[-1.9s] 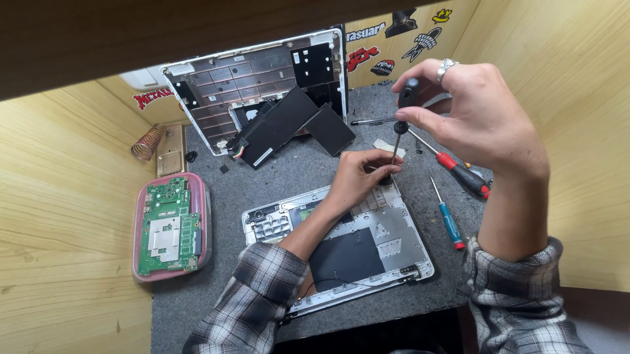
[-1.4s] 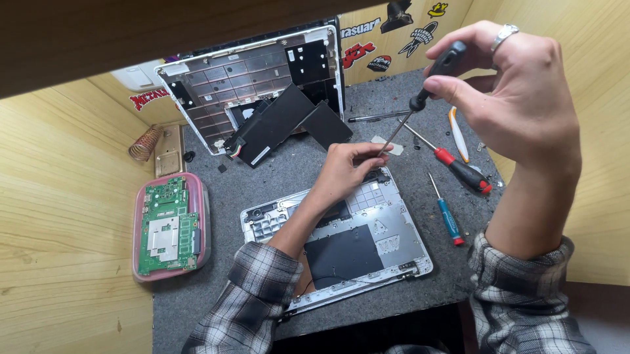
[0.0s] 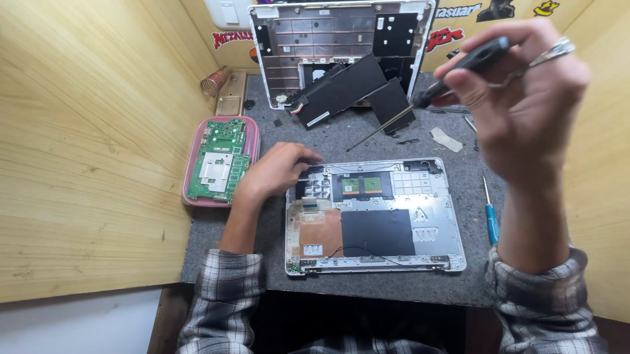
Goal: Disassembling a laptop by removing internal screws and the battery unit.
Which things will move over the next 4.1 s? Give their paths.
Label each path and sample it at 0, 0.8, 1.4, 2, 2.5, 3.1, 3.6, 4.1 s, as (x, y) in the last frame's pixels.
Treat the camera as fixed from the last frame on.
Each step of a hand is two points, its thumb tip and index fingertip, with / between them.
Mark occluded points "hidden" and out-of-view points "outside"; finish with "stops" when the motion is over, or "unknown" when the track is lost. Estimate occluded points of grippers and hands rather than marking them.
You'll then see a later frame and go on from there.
long black-handled screwdriver: (421, 100) (322, 120) (321, 117) (316, 112) (321, 116) (310, 124) (315, 125) (312, 119)
left hand: (305, 165)/(323, 159) (325, 155)/(331, 152) (324, 155)/(331, 153) (325, 152)/(329, 155) (329, 155)/(331, 148) (337, 160)/(320, 157) (336, 160)/(323, 155) (331, 159)/(330, 151)
right hand: (442, 64)/(467, 49) (315, 103)/(330, 85) (314, 98)/(330, 79) (310, 102)/(314, 92) (305, 99)/(339, 81) (295, 108)/(299, 95) (298, 114)/(302, 47) (310, 108)/(295, 56)

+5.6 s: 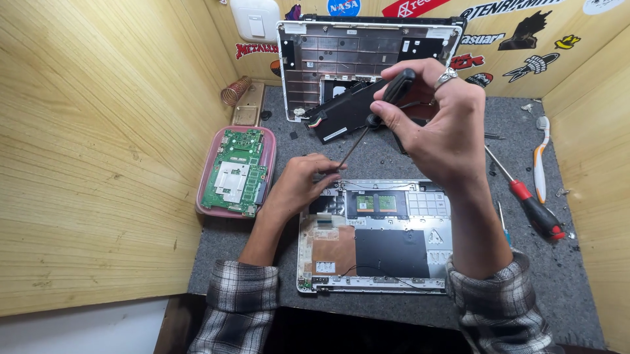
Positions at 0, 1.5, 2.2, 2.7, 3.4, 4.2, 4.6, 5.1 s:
long black-handled screwdriver: (374, 120) (318, 148) (310, 148) (295, 161) (298, 158) (297, 153) (297, 156) (305, 155)
left hand: (341, 179)/(346, 165) (317, 180)/(321, 164) (313, 180)/(320, 171) (311, 180)/(312, 168) (308, 176)/(305, 162) (311, 176)/(312, 168) (302, 178)/(306, 164) (306, 176)/(294, 153)
right hand: (372, 105)/(383, 80) (310, 141)/(314, 111) (302, 142)/(308, 129) (299, 125)/(305, 133) (301, 126)/(307, 128) (280, 132)/(282, 105) (312, 139)/(277, 121) (299, 142)/(292, 114)

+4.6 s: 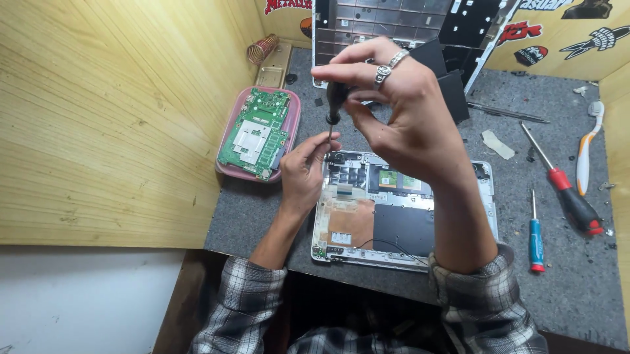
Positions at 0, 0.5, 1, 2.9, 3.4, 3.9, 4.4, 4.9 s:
long black-handled screwdriver: (333, 116) (342, 115) (332, 113) hidden hidden outside (577, 219) (546, 194)
small black laptop speaker: (343, 157) (343, 157) (343, 157) (343, 157) (343, 157) (357, 150) (363, 137) (367, 135)
left hand: (328, 146)/(334, 132) (332, 145)/(322, 119) (332, 145)/(330, 135) (363, 158)/(368, 148) (346, 160)/(365, 147) (353, 153)/(374, 148) (354, 147)/(380, 123) (358, 148)/(382, 124)
right hand: (351, 99)/(316, 73) (336, 101)/(332, 67) (323, 96)/(315, 55) unknown

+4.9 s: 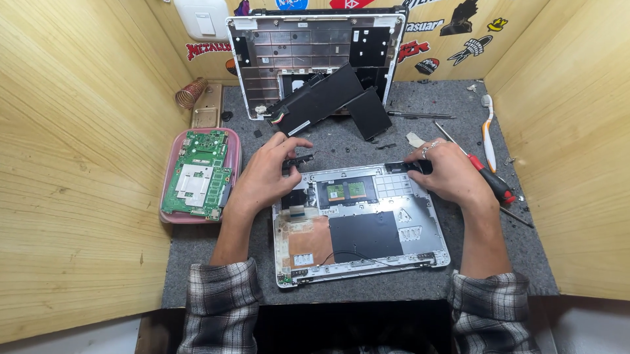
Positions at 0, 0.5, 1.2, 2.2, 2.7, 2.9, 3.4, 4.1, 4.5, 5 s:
long black-handled screwdriver: (504, 210) (504, 210) (504, 210) (504, 210) (504, 210) (504, 210) (504, 210) (458, 164) (458, 165) (511, 120)
small black laptop speaker: (298, 160) (306, 151) (341, 157) (349, 165) (375, 142) (381, 146) stops
small black laptop speaker: (406, 167) (416, 137) (377, 146) (361, 163) (379, 136) (384, 140) stops
left hand: (293, 173)/(310, 147) (301, 162)/(315, 132) (334, 164)/(334, 135) (352, 176)/(354, 154) (307, 145)/(317, 132) (300, 149)/(311, 139) (305, 157)/(314, 149) (318, 171)/(323, 170) (310, 184)/(324, 171) (310, 185)/(325, 175)
right hand: (412, 174)/(407, 159) (427, 142)/(426, 136) (387, 152)/(393, 148) (364, 168)/(363, 152) (389, 135)/(392, 126) (399, 139)/(403, 129) (394, 144)/(396, 137) (420, 173)/(418, 160) (443, 166)/(436, 160) (525, 120)/(529, 105)

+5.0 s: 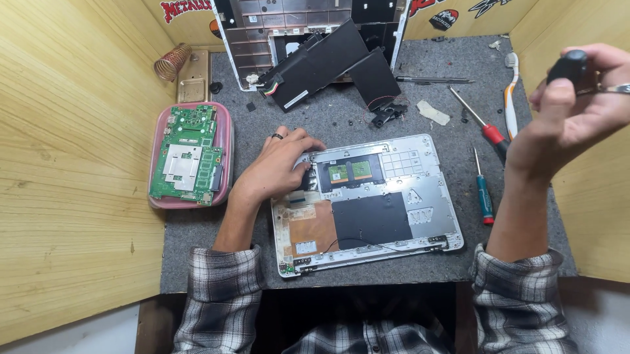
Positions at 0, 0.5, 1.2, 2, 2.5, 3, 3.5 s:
long black-handled screwdriver: (561, 84) (475, 105) (414, 122) (418, 131) (407, 140) (407, 136) (417, 128)
left hand: (308, 162)/(324, 150) (388, 165)/(418, 140) (398, 172)/(401, 172) (399, 180)/(400, 181) (404, 182)/(412, 176) (379, 165)/(402, 167) (398, 177)/(392, 171)
right hand: (565, 82)/(571, 62) (573, 39)/(519, 49) (446, 57)/(424, 87) (415, 89)/(458, 121) (415, 145)/(399, 112) (411, 139)/(393, 119) (416, 120)/(412, 83)

